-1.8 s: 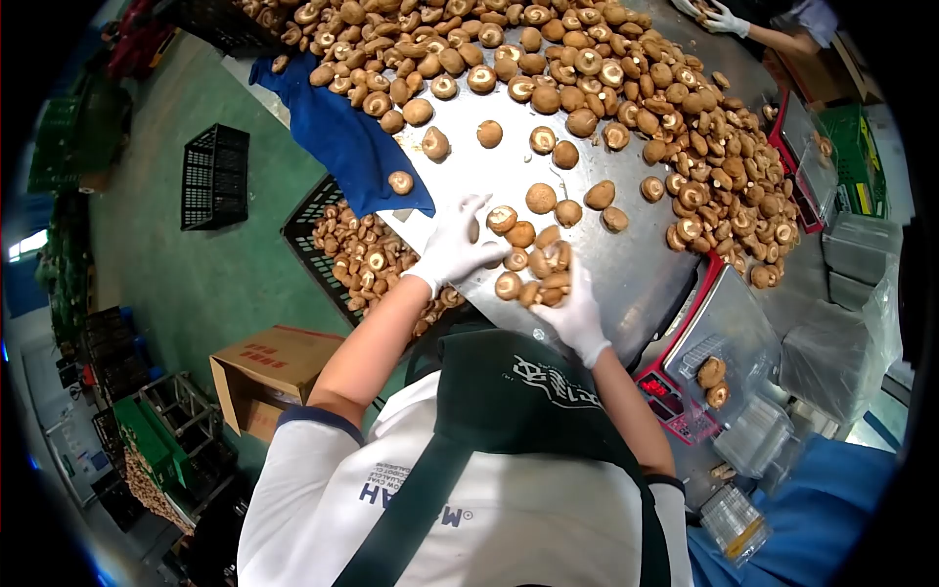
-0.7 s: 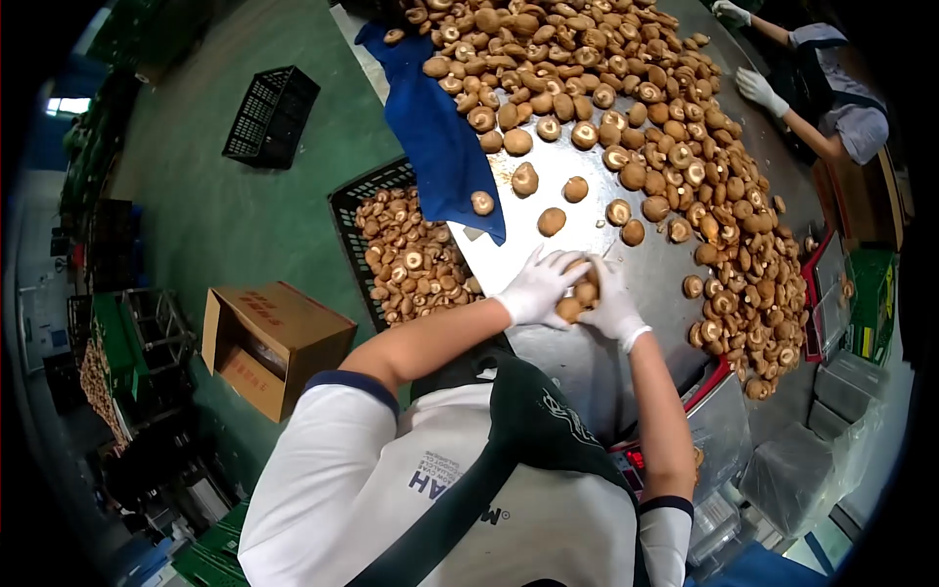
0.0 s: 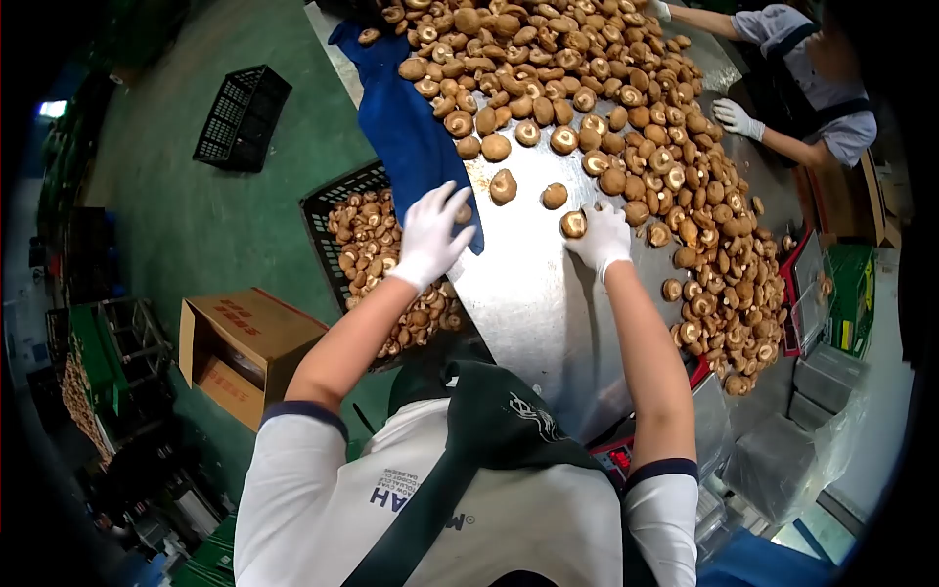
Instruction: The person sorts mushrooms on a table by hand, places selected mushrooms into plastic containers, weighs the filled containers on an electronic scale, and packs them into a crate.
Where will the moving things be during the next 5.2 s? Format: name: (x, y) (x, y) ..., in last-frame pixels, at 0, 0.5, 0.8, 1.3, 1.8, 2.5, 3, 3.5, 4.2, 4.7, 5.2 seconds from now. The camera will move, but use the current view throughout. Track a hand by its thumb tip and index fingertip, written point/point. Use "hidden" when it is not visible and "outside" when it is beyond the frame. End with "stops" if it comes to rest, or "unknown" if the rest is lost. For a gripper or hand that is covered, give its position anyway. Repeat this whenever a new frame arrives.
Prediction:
small pale brown mushroom: (462, 213) (411, 302) hidden hidden hidden hidden hidden hidden hidden hidden hidden
brown mushroom with white stem: (574, 225) (562, 240) (492, 289) hidden hidden hidden hidden hidden hidden hidden hidden
left hand: (466, 227)/(464, 192) (422, 317)/(422, 295) (410, 308)/(402, 281) (511, 205)/(511, 171) (559, 165)/(561, 149) (413, 131)/(388, 104) (498, 53)/(466, 38) (676, 193)/(675, 161) (498, 89)/(472, 55) (603, 175)/(589, 135) (617, 290)/(626, 244)
right hand: (571, 245)/(589, 209) (577, 247)/(573, 222) (505, 298)/(496, 275) (591, 175)/(595, 163) (586, 130)/(592, 117) (497, 236)/(494, 209) (614, 121)/(629, 108) (687, 199)/(703, 209) (769, 247)/(778, 239) (717, 244)/(731, 243) (669, 271)/(695, 257)

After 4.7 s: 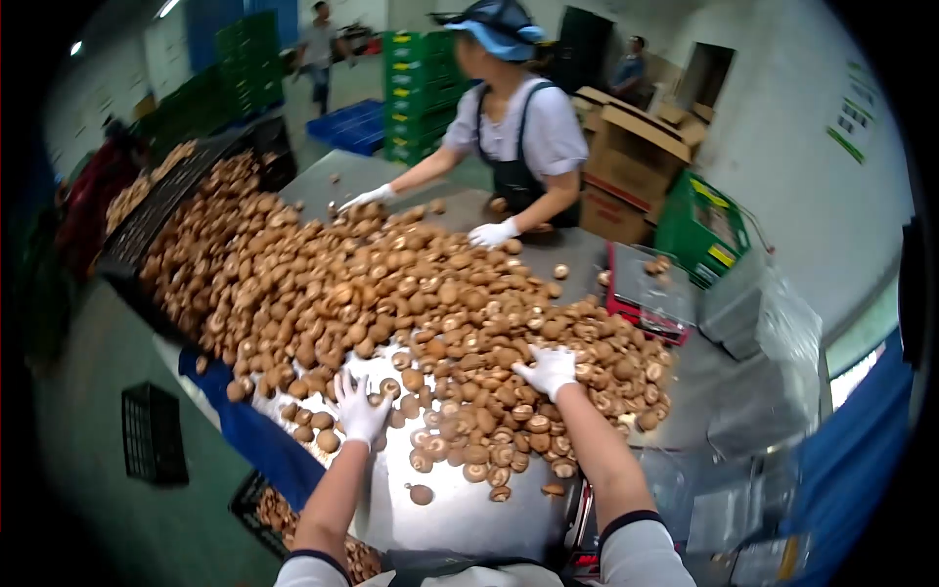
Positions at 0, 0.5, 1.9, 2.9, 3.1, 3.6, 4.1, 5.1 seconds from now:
round brown mushroom: hidden hidden (536, 544) (522, 531) (487, 544) (340, 537) hidden hidden
round brown mushroom: hidden hidden (485, 507) (478, 529) (470, 530) (336, 540) hidden hidden
left hand: (390, 398)/(364, 376) (455, 469)/(436, 435) (512, 526)/(530, 512) (464, 518)/(483, 526) (461, 521)/(483, 528) (348, 542)/(338, 526) (434, 524)/(426, 502) (418, 449)/(412, 426)
right hand: (514, 368)/(533, 350) (485, 425)/(501, 395) (527, 553)/(550, 528) (535, 533)/(524, 520) (489, 555)/(488, 532) (511, 502)/(532, 477) (479, 541)/(485, 517) (436, 458)/(433, 436)

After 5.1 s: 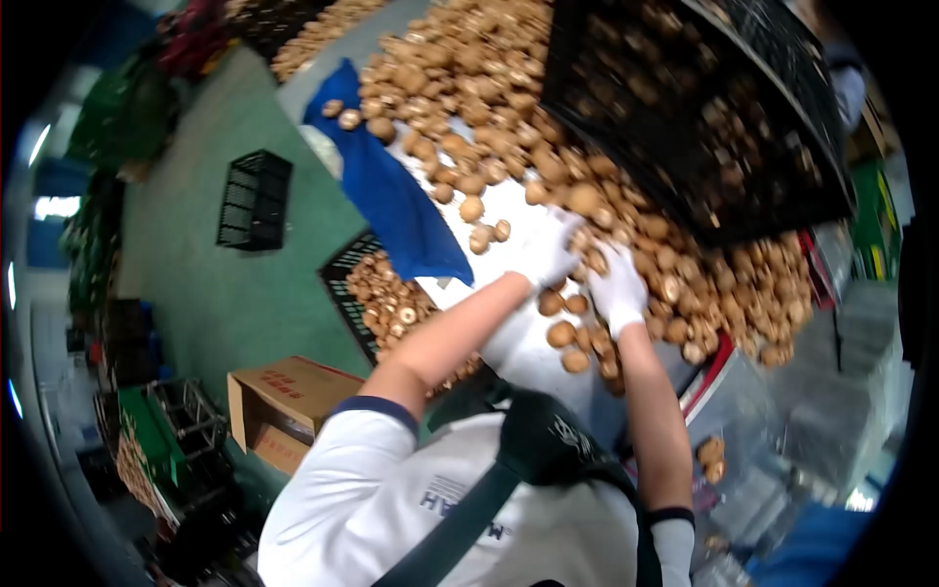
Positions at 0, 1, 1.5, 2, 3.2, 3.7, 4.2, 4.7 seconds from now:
handful of brown mushrooms: hidden (552, 372) (520, 349) (511, 342) (544, 354) (544, 356) (523, 354) (534, 313)
large brown mushroom: hidden hidden hidden hidden (600, 340) (569, 353) (526, 349) (540, 311)
left hand: (576, 251)/(580, 222) (569, 349)/(584, 350) (519, 332)/(546, 317) (517, 325)/(533, 316) (553, 365)/(571, 325) (547, 346)/(569, 330) (527, 327)/(552, 336) (551, 300)/(565, 295)
right hand: (593, 269)/(598, 243) (568, 384)/(573, 356) (613, 354)/(622, 337) (591, 318)/(605, 296) (617, 353)/(613, 322) (585, 364)/(585, 335) (633, 258)/(635, 241) (705, 303)/(696, 283)

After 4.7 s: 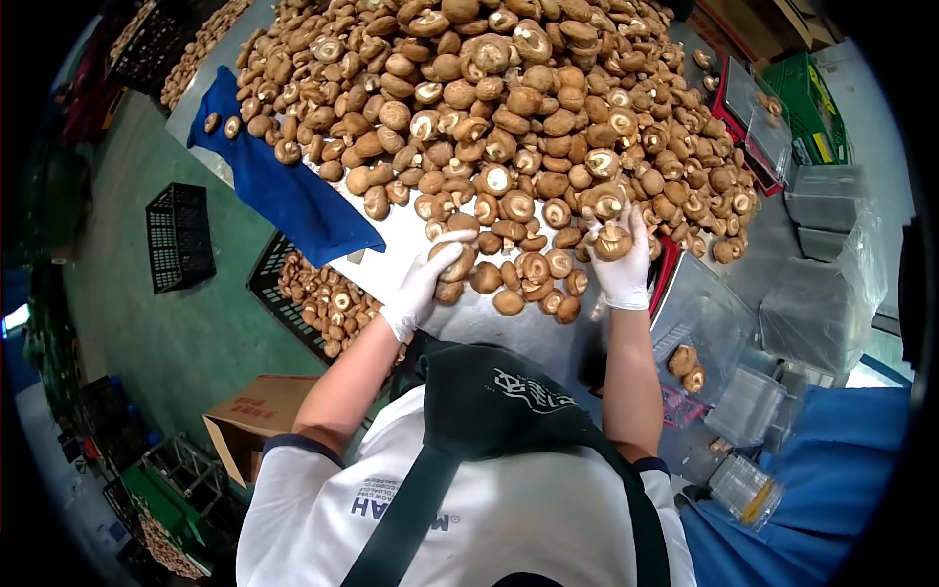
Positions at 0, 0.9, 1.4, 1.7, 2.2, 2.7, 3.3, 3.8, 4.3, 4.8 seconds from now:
handful of brown mushrooms: (452, 264) (485, 195) (671, 353) (694, 384) (685, 359) stops
pair of large brown mushrooms: (610, 223) (574, 245) (692, 369) (698, 393) (701, 392) (690, 374) stops
round brown mushroom: hidden hidden hidden hidden hidden hidden (565, 270) (678, 302) hidden hidden
left hand: (457, 245)/(474, 237) (488, 158)/(512, 168) (694, 373)/(702, 327) (691, 409)/(729, 372) (702, 361)/(722, 338) (692, 368)/(715, 349) (579, 288)/(586, 266) (674, 311)/(679, 290) (678, 338)/(696, 326) (522, 277)/(529, 261)
right hand: (632, 209)/(616, 189) (590, 239)/(578, 216) (711, 382)/(718, 359) (719, 407)/(725, 399) (684, 411)/(718, 398) (701, 409)/(715, 397) (712, 395)/(730, 380) (718, 428)/(732, 414) (710, 432)/(723, 419) (726, 436)/(736, 420)

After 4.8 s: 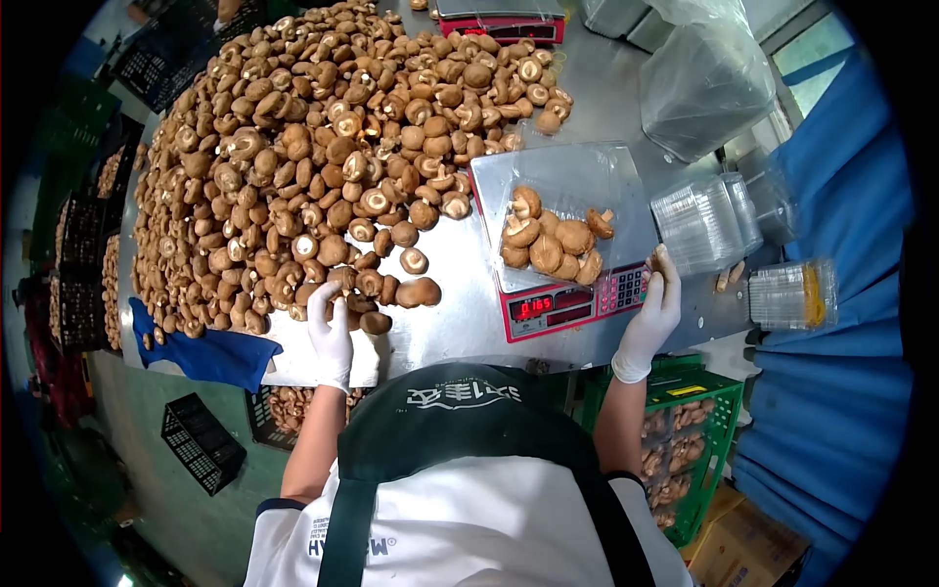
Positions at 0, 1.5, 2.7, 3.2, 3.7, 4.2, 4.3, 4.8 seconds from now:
left hand: (339, 301)/(337, 286) (322, 378)/(321, 364) (354, 343)/(357, 330) (363, 339)/(366, 327) (369, 338)/(373, 327) (373, 336)/(379, 326) (375, 333)/(382, 321) (467, 284)/(473, 267)
right hand: (661, 275)/(660, 250) (449, 224)/(428, 219) (633, 224)/(637, 198) (619, 224)/(613, 205) (611, 215)/(609, 205) (650, 215)/(641, 199) (670, 219)/(659, 200) (638, 187)/(625, 180)

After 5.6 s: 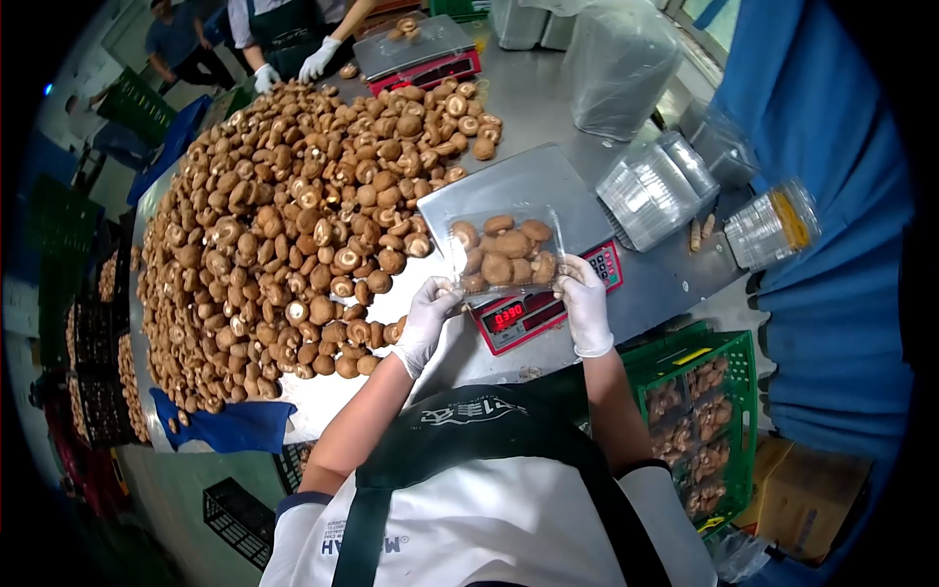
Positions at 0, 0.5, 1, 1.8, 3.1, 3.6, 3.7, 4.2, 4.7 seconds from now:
clear plastic clamshell container: (503, 252) (497, 254) (498, 250) (681, 488) hidden hidden hidden hidden hidden
clear plastic clamshell container: hidden hidden hidden hidden (643, 197) (571, 218) (537, 230) (488, 243) (488, 243)
handful of brown mushrooms: hidden hidden hidden hidden (360, 371) (349, 340) (357, 333) (331, 379) (377, 415)
small brown mushroom: hidden hidden hidden hidden hidden hidden hidden (364, 336) (345, 372)
left hand: (458, 291)/(452, 289) (366, 255)/(375, 249) (484, 198)/(476, 159) (644, 478)/(670, 462) (392, 459)/(379, 439) (356, 343)/(345, 322) (363, 335)/(357, 315) (305, 388)/(327, 373) (352, 397)/(374, 389)
right hand: (560, 279)/(557, 256) (603, 351)/(604, 336) (558, 409)/(563, 394) (695, 522)/(693, 513) (669, 203)/(666, 205) (584, 253)/(582, 249) (562, 272)/(555, 264) (369, 343)/(356, 328) (346, 375)/(344, 366)

